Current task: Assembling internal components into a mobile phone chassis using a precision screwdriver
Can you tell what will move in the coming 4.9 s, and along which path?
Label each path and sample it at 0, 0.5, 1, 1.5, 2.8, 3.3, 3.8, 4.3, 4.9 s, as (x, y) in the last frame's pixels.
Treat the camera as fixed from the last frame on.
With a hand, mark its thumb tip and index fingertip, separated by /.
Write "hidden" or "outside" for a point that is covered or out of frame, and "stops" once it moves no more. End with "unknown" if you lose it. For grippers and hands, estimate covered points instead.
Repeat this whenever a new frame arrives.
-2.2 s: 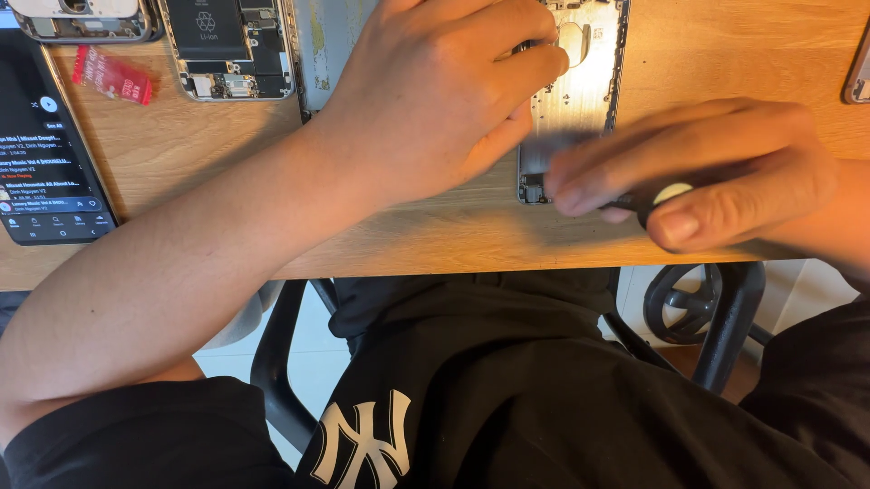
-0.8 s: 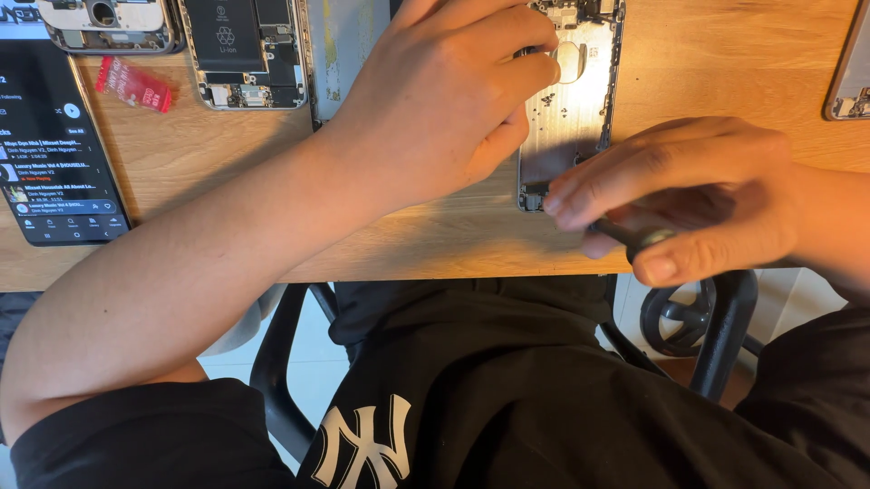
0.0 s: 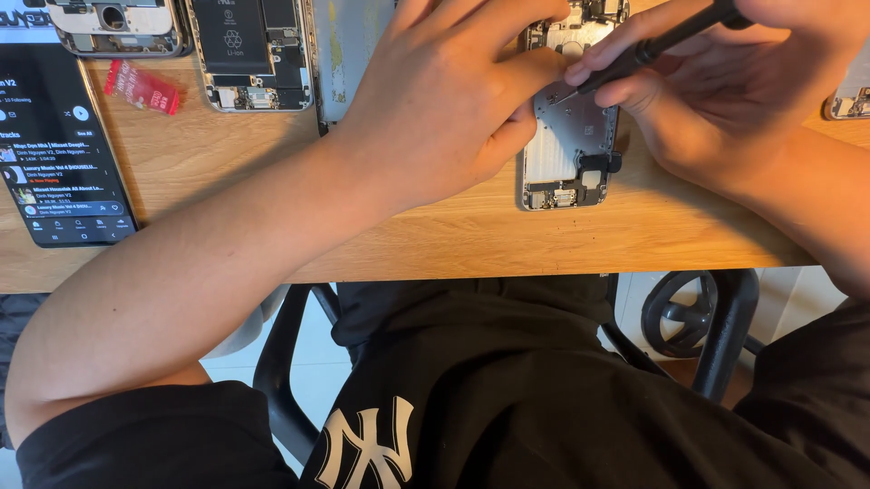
black precision screwdriver: (647, 52) (689, 39) (703, 41) (694, 50) (629, 198) (620, 231) (632, 238) (616, 210) (621, 82)
left hand: (517, 90)/(562, 70) (565, 124)/(555, 108) (564, 112)/(566, 109) (568, 114)/(571, 114) (528, 94)/(563, 56) (524, 97)/(552, 57) (520, 97)/(551, 59) (529, 91)/(553, 61) (530, 75)/(523, 81)
right hand: (597, 80)/outside (629, 42)/(629, 70) (638, 50)/(632, 61) (629, 65)/(624, 60) (682, 230)/(658, 222) (637, 299)/(639, 284) (676, 300)/(598, 236) (635, 252)/(632, 233) (581, 105)/(703, 33)

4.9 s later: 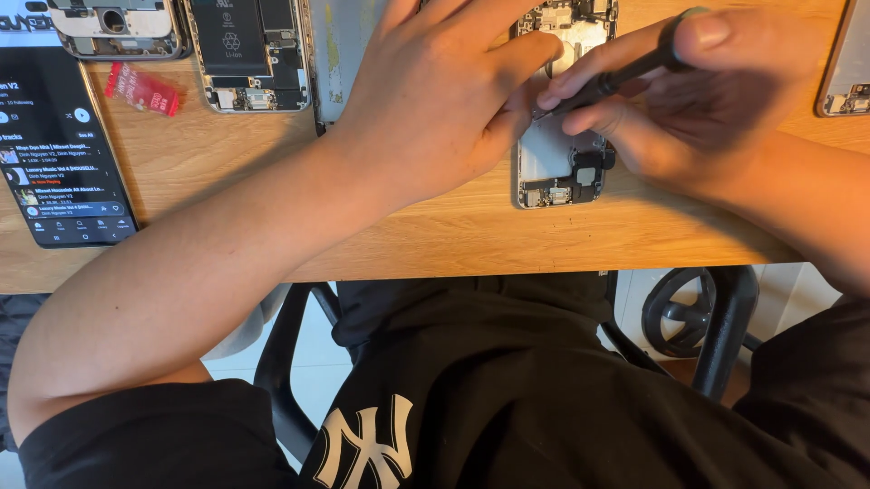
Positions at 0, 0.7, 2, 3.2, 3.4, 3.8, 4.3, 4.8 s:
black precision screwdriver: (612, 80) (662, 18) (639, 67) (709, 70) (700, 105) (638, 190) (628, 197) (627, 216)
left hand: (524, 75)/(517, 81) (564, 120)/(562, 117) (544, 98)/(553, 97) (554, 134)/(567, 99) (536, 115)/(550, 101) (536, 132)/(547, 119) (534, 134)/(545, 124) (528, 137)/(546, 121)
right hand: (574, 104)/(688, 31) (655, 30)/(657, 21) (598, 85)/outside (650, 99)/(645, 83) (676, 118)/(628, 92) (698, 214)/(601, 180) (683, 225)/(592, 192) (686, 276)/(625, 200)

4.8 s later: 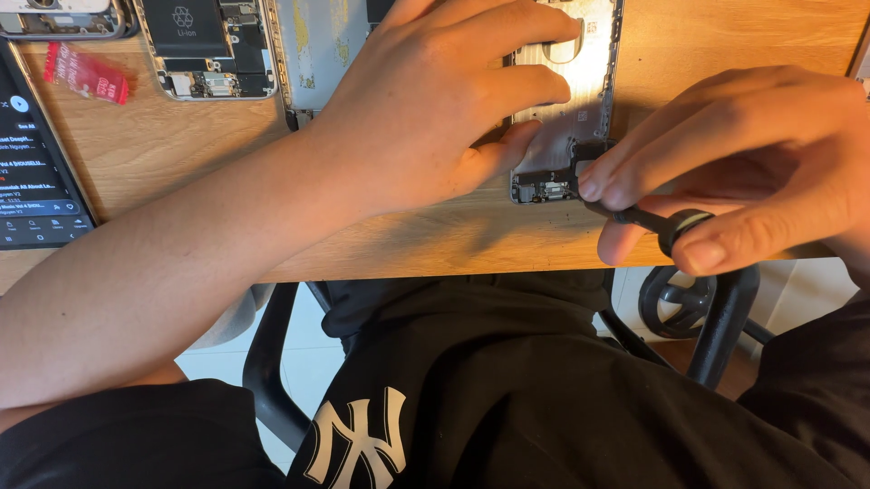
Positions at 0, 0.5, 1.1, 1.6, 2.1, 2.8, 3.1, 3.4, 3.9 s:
black precision screwdriver: (636, 217) (643, 236) (634, 243) (641, 252) (709, 3) (698, 2) outside outside outside
open silver phone chassis without battery: (563, 90) (563, 90) (563, 90) (563, 90) (572, 67) stops
left hand: (528, 126)/(549, 109) (528, 120)/(552, 106) (526, 121)/(557, 96) (544, 208)/(600, 34) (542, 192)/(588, 9) (564, 176)/(580, 41) (575, 103)/(565, 94) (578, 100)/(568, 96) (584, 105)/(566, 94)
right hand: (698, 285)/(634, 201) (689, 296)/(603, 239) (682, 316)/(636, 239) (669, 316)/(615, 248) (653, 13)/outside (638, 20)/(652, 35) (692, 2)/outside (700, 2)/outside (687, 24)/(699, 14)

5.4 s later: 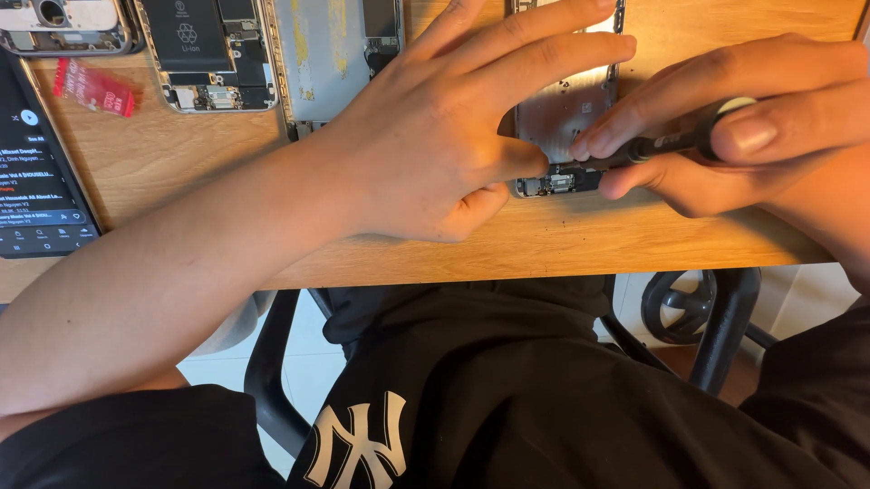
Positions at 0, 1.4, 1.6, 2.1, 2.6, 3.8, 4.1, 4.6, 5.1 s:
black precision screwdriver: (658, 145) (644, 209) (630, 206) (644, 205) (647, 138) (702, 30) (703, 35) (698, 51) (715, 92)
left hand: (504, 170)/(503, 184) (501, 177)/(488, 188) (500, 163)/(515, 179) (498, 181)/(487, 182) (511, 134)/(529, 152) (565, 123)/(557, 120) (565, 121)/(560, 125) (564, 148)/(576, 96) (525, 132)/(524, 153)
right hand: (595, 189)/(607, 141) (695, 268)/(612, 214) (685, 278)/(707, 256) (704, 250)/(611, 202) (652, 165)/(618, 150) (658, 67)/(667, 44) (647, 68)/(657, 59) (633, 72)/(632, 70) (636, 97)/(652, 117)

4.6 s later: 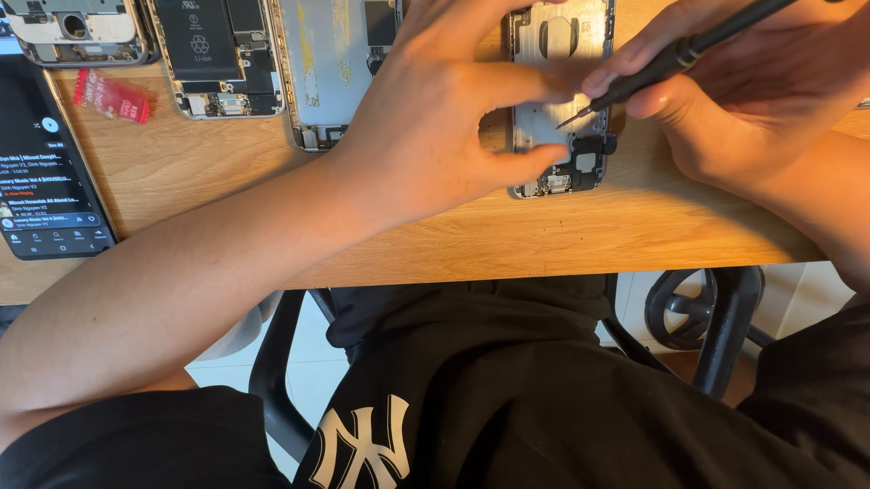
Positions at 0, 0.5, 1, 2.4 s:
black precision screwdriver: (685, 53) (704, 93) (682, 116) (677, 155)
left hand: (560, 148)/(570, 98) (521, 133)/(521, 153) (531, 153)/(532, 157) (543, 180)/outside
right hand: (624, 74)/(624, 73) (629, 99)/(644, 118) (629, 143)/(635, 125) (731, 188)/(639, 158)

